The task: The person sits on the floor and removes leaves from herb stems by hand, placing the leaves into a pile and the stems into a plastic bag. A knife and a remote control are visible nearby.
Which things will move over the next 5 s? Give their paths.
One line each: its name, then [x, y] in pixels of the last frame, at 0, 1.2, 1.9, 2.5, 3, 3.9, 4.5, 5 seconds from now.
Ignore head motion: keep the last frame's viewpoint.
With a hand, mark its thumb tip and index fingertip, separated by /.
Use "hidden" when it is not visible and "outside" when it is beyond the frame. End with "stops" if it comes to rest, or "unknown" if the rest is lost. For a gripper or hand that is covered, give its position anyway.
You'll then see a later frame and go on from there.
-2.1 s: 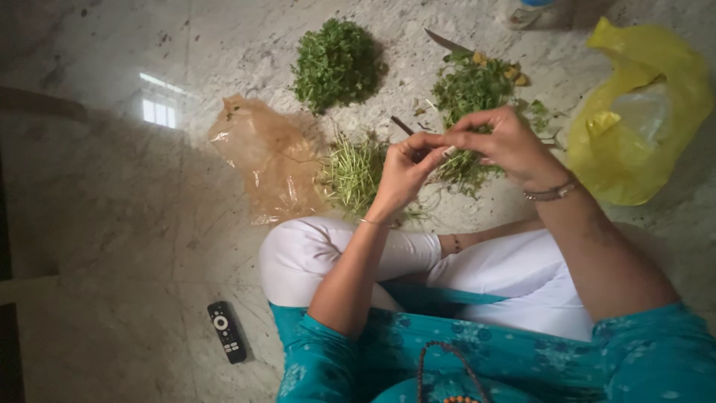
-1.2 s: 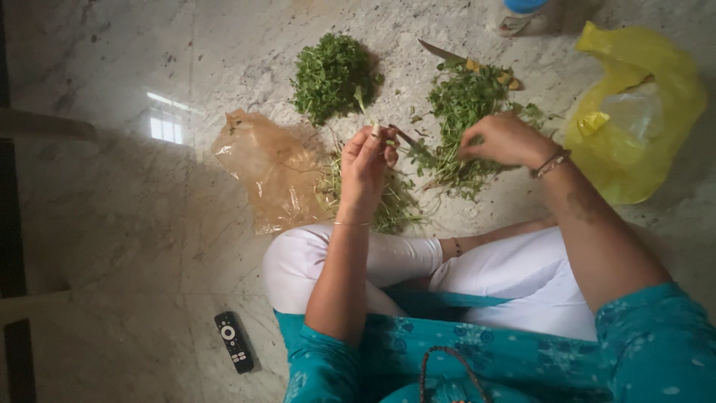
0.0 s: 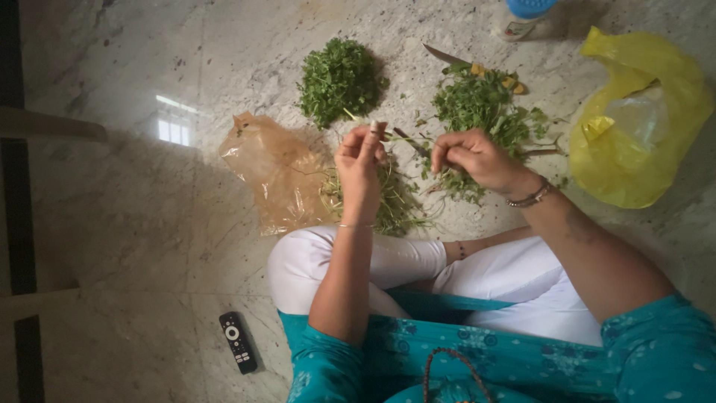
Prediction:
bunch of green herb sprigs: [392, 137] [361, 160] hidden hidden hidden hidden hidden hidden
bunch of green herb sprigs: hidden hidden hidden hidden hidden hidden [506, 134] [473, 152]
left hand: [373, 131]/[380, 128] [389, 165]/[384, 167] [404, 178]/[379, 159] [367, 121]/[343, 116] [337, 108]/[295, 97] [414, 175]/[399, 146] [460, 177]/[444, 133] [470, 175]/[467, 155]
right hand: [442, 154]/[432, 169] [467, 120]/[460, 118] [352, 59]/[359, 31] [454, 148]/[440, 135] [493, 132]/[480, 116] [495, 141]/[482, 141] [533, 123]/[529, 118] [486, 147]/[481, 141]

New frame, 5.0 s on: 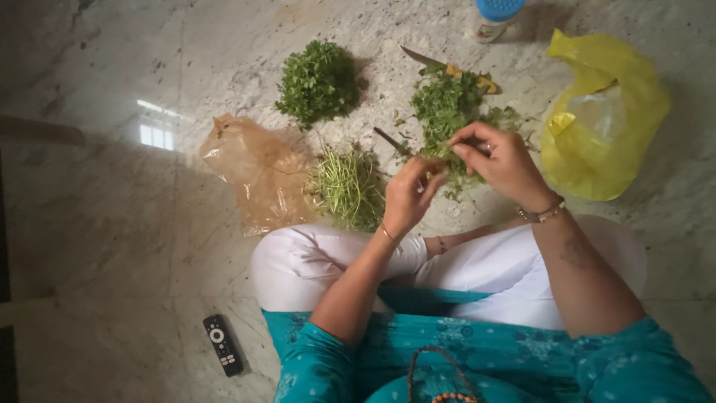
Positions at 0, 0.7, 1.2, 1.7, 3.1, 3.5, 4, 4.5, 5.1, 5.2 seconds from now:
bunch of green herb sprigs: [445, 154] [422, 158] [350, 142] [354, 146] [373, 140] [373, 142] [376, 146] [408, 162] [412, 187] [413, 190]
left hand: [443, 176]/[439, 157] [414, 158]/[415, 154] [321, 145]/[317, 140] [318, 149]/[315, 143] [345, 140]/[337, 136] [343, 140]/[336, 137] [354, 143]/[349, 141] [396, 157]/[393, 152] [399, 170]/[405, 164] [394, 169]/[403, 163]
right hand: [456, 150]/[452, 144] [434, 166]/[433, 149] [427, 160]/[428, 143] [438, 155]/[445, 159] [445, 166]/[446, 154] [418, 163]/[414, 150] [464, 129]/[470, 120] [417, 165]/[413, 152] [427, 173]/[420, 175] [430, 169]/[422, 171]

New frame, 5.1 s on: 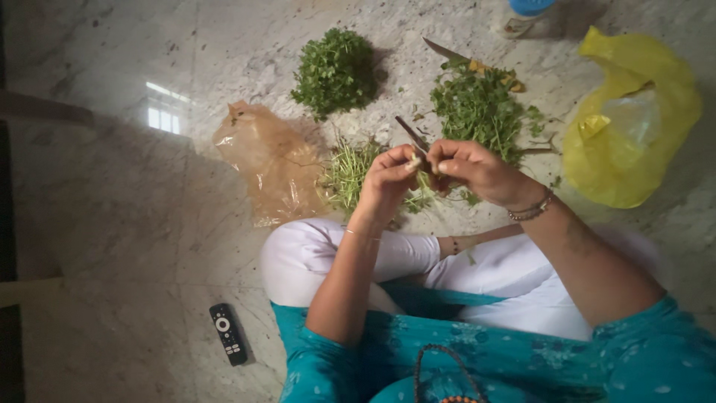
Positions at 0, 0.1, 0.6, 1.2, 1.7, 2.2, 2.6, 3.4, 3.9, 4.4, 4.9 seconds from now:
bunch of green herb sprigs: [424, 182] [425, 186] [399, 165] [385, 155] [378, 141] [346, 143] hidden hidden hidden hidden hidden
bunch of green herb sprigs: hidden hidden hidden hidden hidden hidden hidden [506, 96] [554, 67] [469, 130] [438, 154]
left hand: [411, 165]/[417, 159] [406, 164]/[415, 158] [369, 147]/[376, 140] [354, 141]/[354, 135] [333, 138]/[332, 137] [347, 147]/[340, 147] [358, 158]/[336, 164] [366, 131]/[354, 127] [366, 192]/[343, 192] [438, 154]/[432, 133] [420, 159]/[416, 158]
right hand: [440, 168]/[432, 170] [443, 165]/[435, 167] [434, 175]/[418, 182] [426, 174]/[411, 185] [434, 155]/[433, 169] [496, 94]/[487, 104] [494, 137]/[511, 130] [522, 76]/[527, 78] [541, 63]/[542, 62] [454, 148]/[457, 140] [460, 149]/[460, 138]

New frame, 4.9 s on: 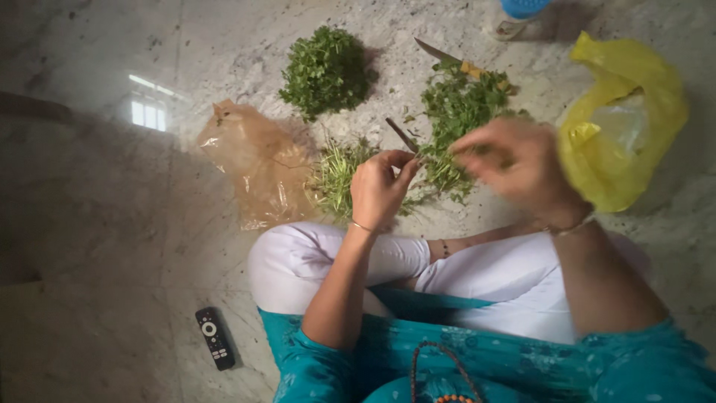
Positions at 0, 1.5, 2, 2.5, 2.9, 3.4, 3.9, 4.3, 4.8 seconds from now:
bunch of green herb sprigs: [434, 159] [432, 163] [409, 173] [407, 161] [414, 158] [391, 149] hidden hidden hidden
left hand: [416, 164]/[412, 162] [421, 162]/[424, 164] [404, 149]/[410, 154] [405, 156]/[395, 146] [411, 162]/[413, 160] [391, 149]/[401, 152] [362, 153]/[356, 157] [373, 181]/[341, 167] [453, 163]/[437, 125]
right hand: [459, 156]/[458, 144] [454, 155]/[443, 151] [406, 204]/[401, 199] [426, 161]/[420, 169] [433, 157]/[423, 160] [479, 109]/[467, 115] [447, 158]/[463, 152] [480, 126]/[483, 124] [481, 118]/[483, 117]

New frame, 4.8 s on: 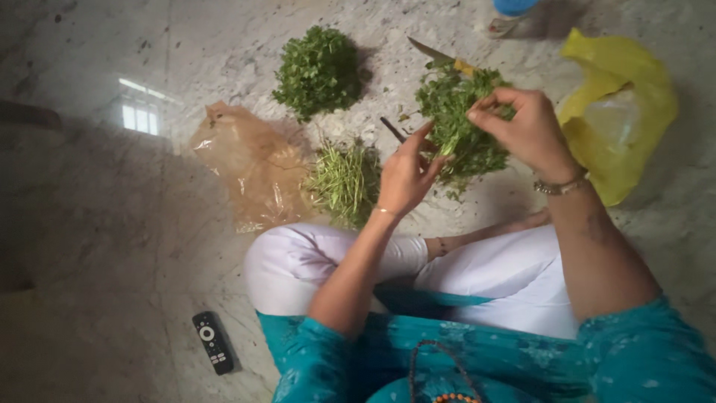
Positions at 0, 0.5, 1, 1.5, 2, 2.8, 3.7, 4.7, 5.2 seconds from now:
bunch of green herb sprigs: [456, 132] [449, 137] [449, 136] [441, 124] [388, 136] [412, 151] [385, 150] [397, 157] [388, 153]
left hand: [448, 160]/[431, 123] [446, 153]/[443, 137] [437, 148]/[438, 139] [421, 141]/[424, 134] [373, 136]/[375, 127] [401, 147]/[401, 145] [358, 123]/[358, 117] [379, 133]/[383, 129] [368, 135]/[373, 130]
right hand: [475, 116]/[477, 116] [454, 137]/[455, 133] [460, 133]/[459, 128] [436, 164]/[430, 132] [475, 128]/[478, 123] [444, 121]/[443, 116] [411, 178]/[403, 185] [406, 164]/[405, 148] [447, 129]/[442, 130]

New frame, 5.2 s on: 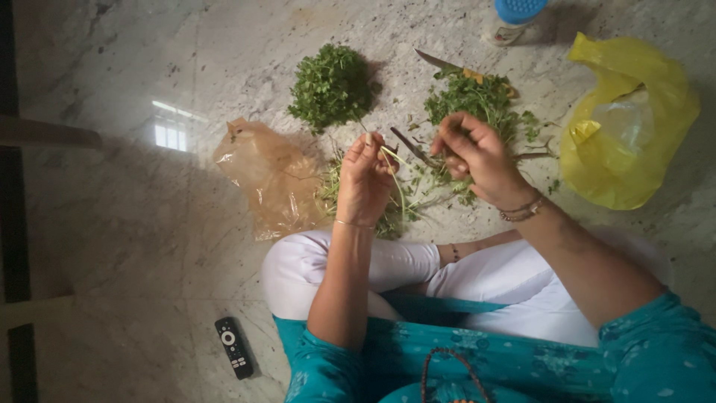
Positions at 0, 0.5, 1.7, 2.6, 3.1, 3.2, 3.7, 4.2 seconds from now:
bunch of green herb sprigs: hidden hidden hidden [477, 112] [459, 133] [455, 139] [429, 144] [433, 158]
left hand: [371, 142]/[375, 137] [370, 183]/[348, 190] [418, 170]/[415, 162] [415, 167]/[402, 157] [457, 162]/[441, 128] [449, 155]/[440, 134] [403, 137]/[401, 128] [395, 143]/[393, 140]
right hand: [447, 132]/[442, 133] [477, 132]/[472, 140] [442, 151]/[424, 153] [489, 101]/[493, 102] [475, 106]/[464, 114] [469, 114]/[456, 121] [461, 148]/[468, 131] [462, 147]/[449, 128]

